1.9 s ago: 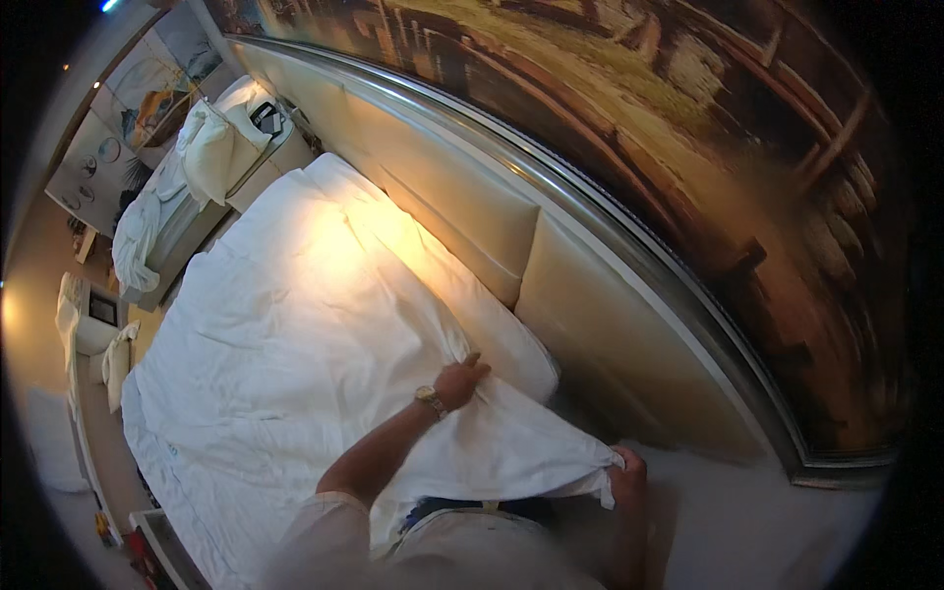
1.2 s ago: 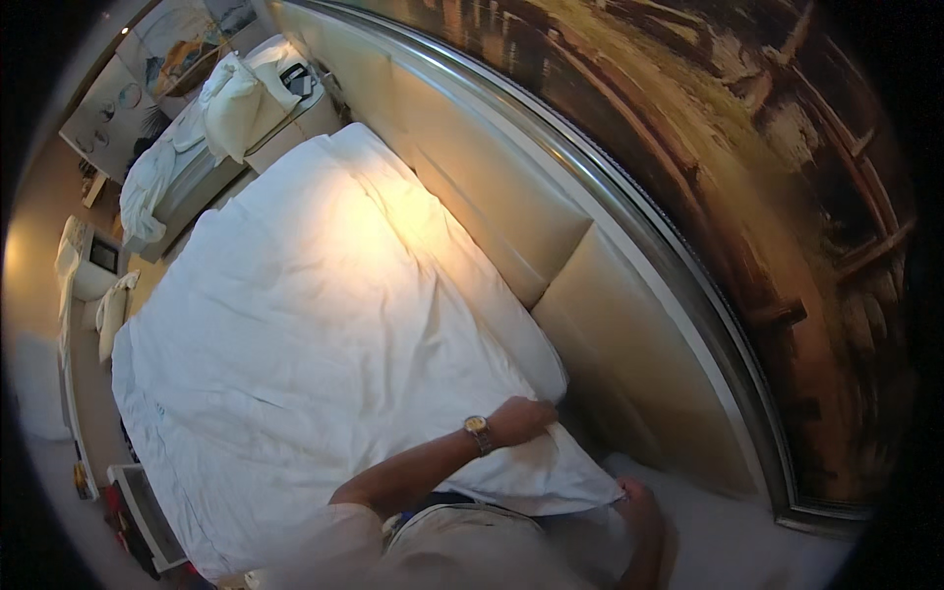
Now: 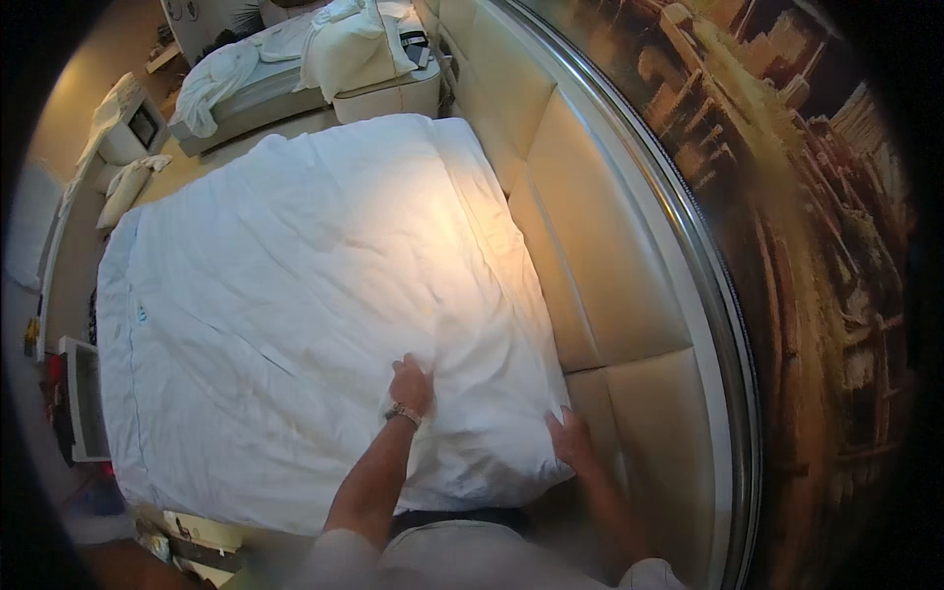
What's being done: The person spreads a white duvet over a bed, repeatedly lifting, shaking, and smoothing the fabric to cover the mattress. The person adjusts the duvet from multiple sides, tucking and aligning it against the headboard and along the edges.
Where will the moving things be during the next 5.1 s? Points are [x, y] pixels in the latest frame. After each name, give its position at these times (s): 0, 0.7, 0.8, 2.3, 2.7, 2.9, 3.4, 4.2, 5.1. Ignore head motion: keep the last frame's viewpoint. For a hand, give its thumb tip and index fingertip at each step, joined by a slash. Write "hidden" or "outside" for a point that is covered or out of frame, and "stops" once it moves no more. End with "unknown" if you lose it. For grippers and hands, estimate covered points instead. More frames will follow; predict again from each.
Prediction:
white duvet with blue stripe and logo: [317, 288] [328, 293] [324, 293] [356, 286] [343, 303] [319, 318] [277, 351] [231, 376] [185, 368]
left hand: [430, 375]/[410, 361] [336, 382]/[322, 384] [344, 377]/[332, 381] [399, 453]/[397, 454] [388, 457]/[384, 455] [347, 485]/[340, 483] [324, 497]/[317, 492] [297, 535]/[297, 531] [225, 549]/[227, 550]
right hand: [549, 416]/[553, 418] [544, 415]/[546, 415] [544, 415]/[545, 415] [550, 473]/[554, 478] [566, 452]/[569, 456] [565, 452]/[569, 452] [401, 479]/[395, 461] [344, 472]/[342, 453] [209, 512]/[214, 497]

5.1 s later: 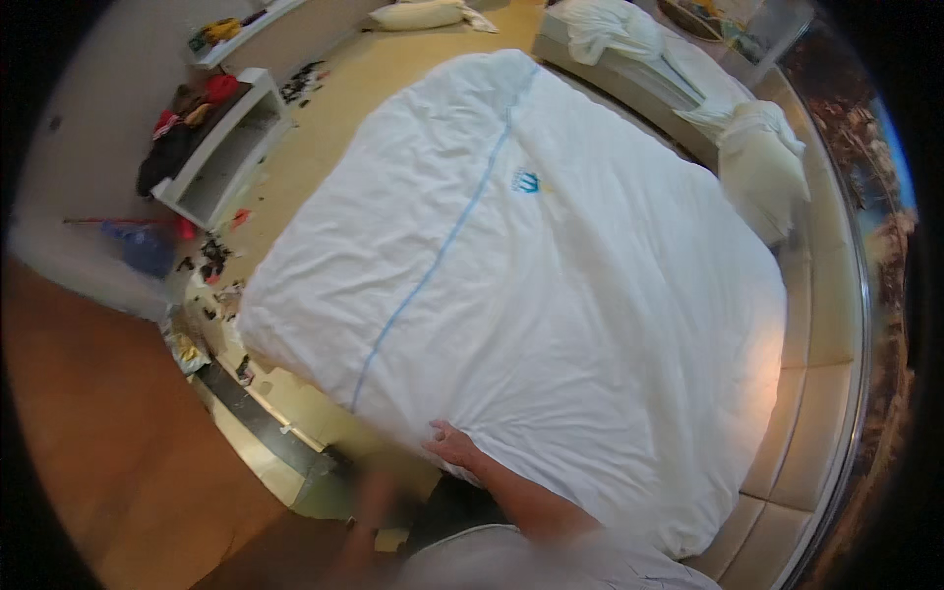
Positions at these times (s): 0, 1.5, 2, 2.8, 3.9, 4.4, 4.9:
white duvet with blue stripe and logo: [553, 288] [409, 180] [375, 163] [440, 159] [486, 208] [452, 179] [421, 134]
left hand: [388, 482]/[386, 481] [259, 319]/[265, 293] [248, 263]/[262, 263] [316, 204]/[317, 207] [289, 191]/[300, 185] [300, 156]/[307, 170] [289, 166]/[291, 169]
right hand: [429, 442]/[438, 424] [268, 271]/[287, 267] [291, 275]/[305, 288] [258, 255]/[273, 274] [229, 240]/[243, 251] [246, 228]/[251, 235] [265, 181]/[270, 185]

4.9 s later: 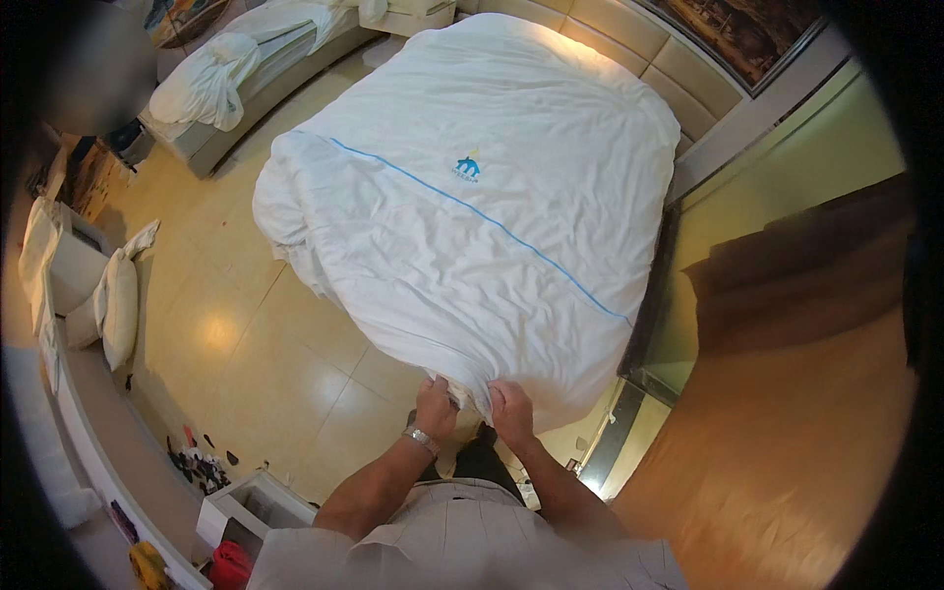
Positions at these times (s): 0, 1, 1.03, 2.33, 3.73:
white duvet with blue stripe and logo: [479, 192] [514, 173] [515, 173] [476, 192] [524, 178]
left hand: [450, 381]/[452, 378] [442, 375]/[445, 372] [441, 375]/[444, 373] [455, 376]/[453, 374] [443, 403]/[451, 394]
right hand: [492, 390]/[495, 384] [476, 378]/[476, 380] [475, 380]/[474, 381] [476, 375]/[476, 375] [440, 441]/[443, 440]

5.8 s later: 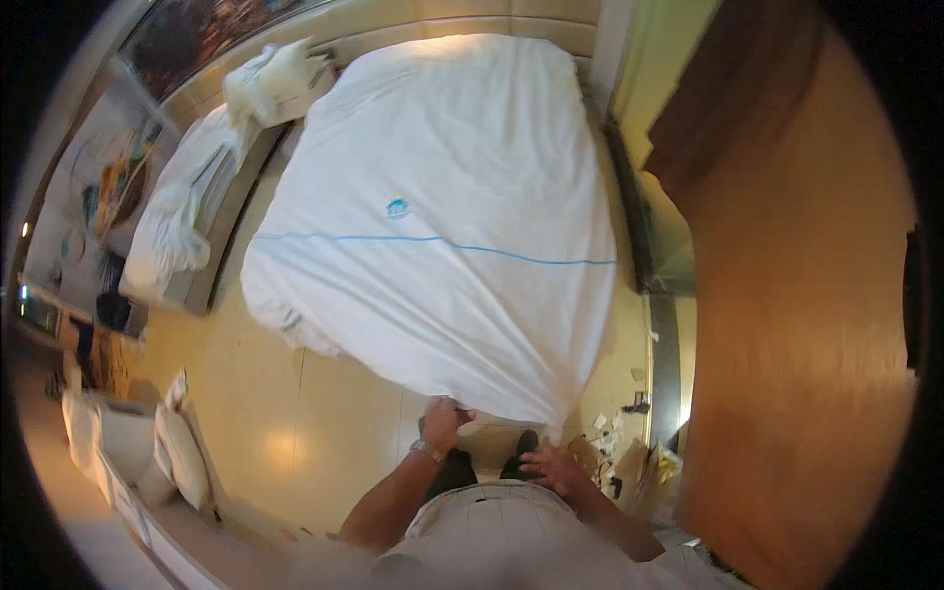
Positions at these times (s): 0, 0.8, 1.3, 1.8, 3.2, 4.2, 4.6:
white duvet with blue stripe and logo: [440, 199] [368, 207] [377, 208] [377, 199] [362, 210] [388, 192] [374, 193]
left hand: [456, 397]/[459, 401] [397, 347]/[409, 360] [422, 350]/[432, 364] [375, 340]/[380, 346] [384, 359]/[390, 363] [310, 400]/[318, 393] [262, 396]/[266, 382]
right hand: [543, 443]/[533, 447] [499, 357]/[500, 351] [493, 345]/[495, 342] [491, 353]/[492, 344] [489, 342]/[488, 339] [469, 382]/[474, 369] [479, 381]/[484, 376]

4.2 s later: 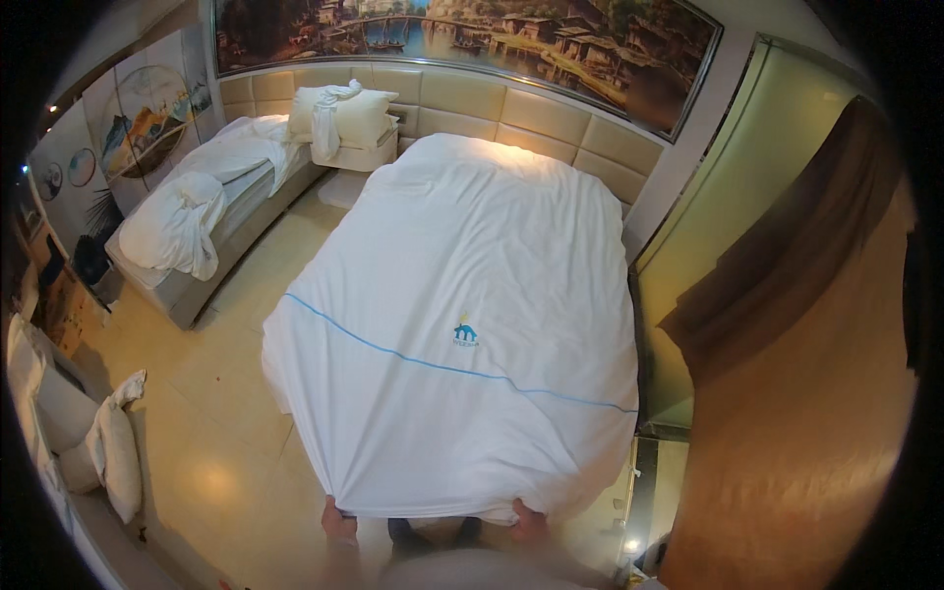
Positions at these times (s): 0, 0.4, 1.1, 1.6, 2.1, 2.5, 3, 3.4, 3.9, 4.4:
left hand: [325, 491]/[334, 484] [288, 484]/[290, 467] [402, 474]/[425, 483] [355, 473]/[363, 468] [370, 488]/[365, 477] [367, 493]/[364, 488] [371, 462]/[384, 459] [378, 507]/[375, 489] [376, 427]/[387, 425] [396, 393]/[406, 392]
right hand: [510, 507]/[516, 495] [517, 505]/[517, 501] [557, 497]/[554, 487] [537, 552]/[541, 537] [539, 542]/[541, 533] [547, 518]/[539, 515] [568, 499]/[561, 493] [548, 526]/[543, 526] [575, 469]/[560, 461] [494, 456]/[493, 460]

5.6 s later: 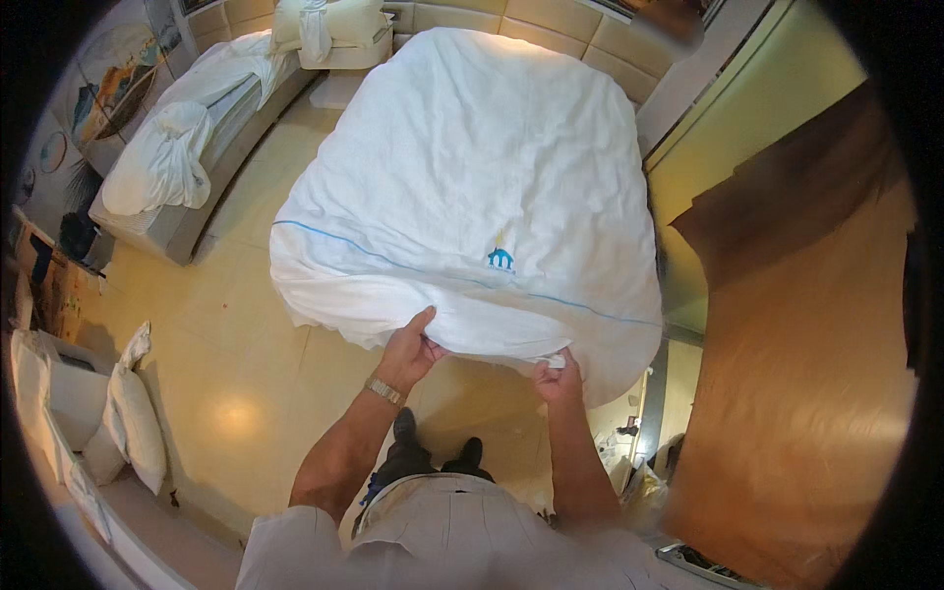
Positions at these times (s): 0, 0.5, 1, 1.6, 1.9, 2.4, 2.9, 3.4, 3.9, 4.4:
white duvet with blue stripe and logo: [479, 206] [463, 194] [476, 190] [476, 198] [464, 188] [429, 209] [429, 222] [415, 201] [425, 199] [462, 222]
left hand: [432, 311]/[441, 308] [453, 301]/[469, 295] [384, 286]/[395, 279] [354, 326]/[363, 318] [316, 296]/[324, 287] [271, 362]/[275, 356] [266, 355]/[278, 343] [216, 354]/[220, 353] [242, 395]/[245, 396] [217, 382]/[209, 384]
right hand: [557, 344]/[552, 345] [584, 367]/[579, 368] [583, 392]/[582, 393] [581, 409]/[578, 409] [596, 405]/[594, 402] [571, 408]/[567, 406] [581, 418]/[581, 414] [551, 428]/[540, 443] [534, 437]/[529, 439] [503, 451]/[502, 458]

